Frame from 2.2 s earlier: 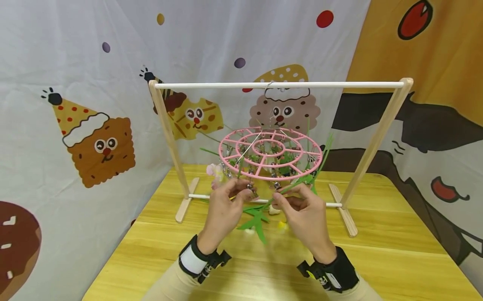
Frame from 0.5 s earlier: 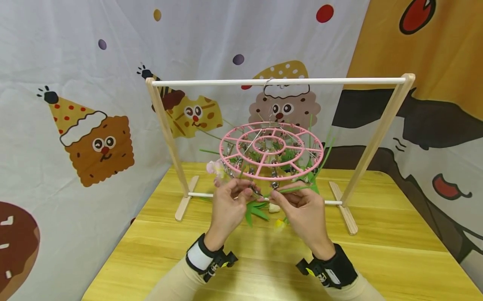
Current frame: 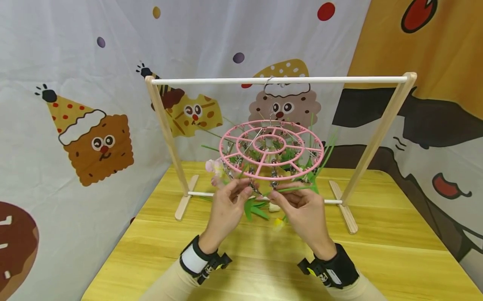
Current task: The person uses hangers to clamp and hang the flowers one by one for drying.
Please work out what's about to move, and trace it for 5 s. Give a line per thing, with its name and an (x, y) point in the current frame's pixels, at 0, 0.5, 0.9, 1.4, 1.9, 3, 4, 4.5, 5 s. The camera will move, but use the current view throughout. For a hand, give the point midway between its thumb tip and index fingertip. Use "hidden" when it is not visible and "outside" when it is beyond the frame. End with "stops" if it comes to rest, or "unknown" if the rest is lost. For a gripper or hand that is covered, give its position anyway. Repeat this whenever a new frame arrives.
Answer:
white tulip with green leaves: hidden hidden (256, 209) (256, 209) (256, 209) (251, 221) (262, 237) (268, 236) (279, 229)
left hand: (256, 186) (251, 189) (237, 193) (217, 196) (217, 202) (227, 231) (242, 238) (248, 237) (251, 229)
right hand: (276, 194) (280, 201) (283, 208) (273, 223) (258, 232) (248, 238) (252, 241) (258, 241) (275, 233)

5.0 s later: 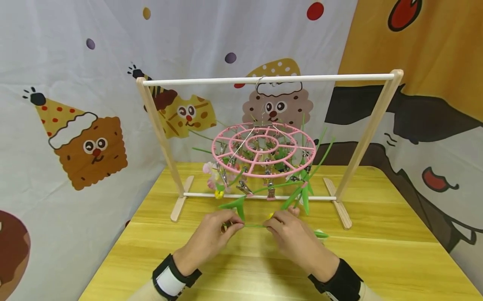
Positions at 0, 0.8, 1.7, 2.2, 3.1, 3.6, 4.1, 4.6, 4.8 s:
white tulip with green leaves: (272, 227) (297, 206) (289, 203) (280, 203) (275, 200) (273, 200) (272, 197) stops
left hand: (246, 228) (266, 201) (276, 192) (273, 186) (267, 189) (264, 189) (258, 189) stops
right hand: (270, 231) (294, 210) (294, 196) (286, 194) (282, 195) (283, 194) (281, 195) stops

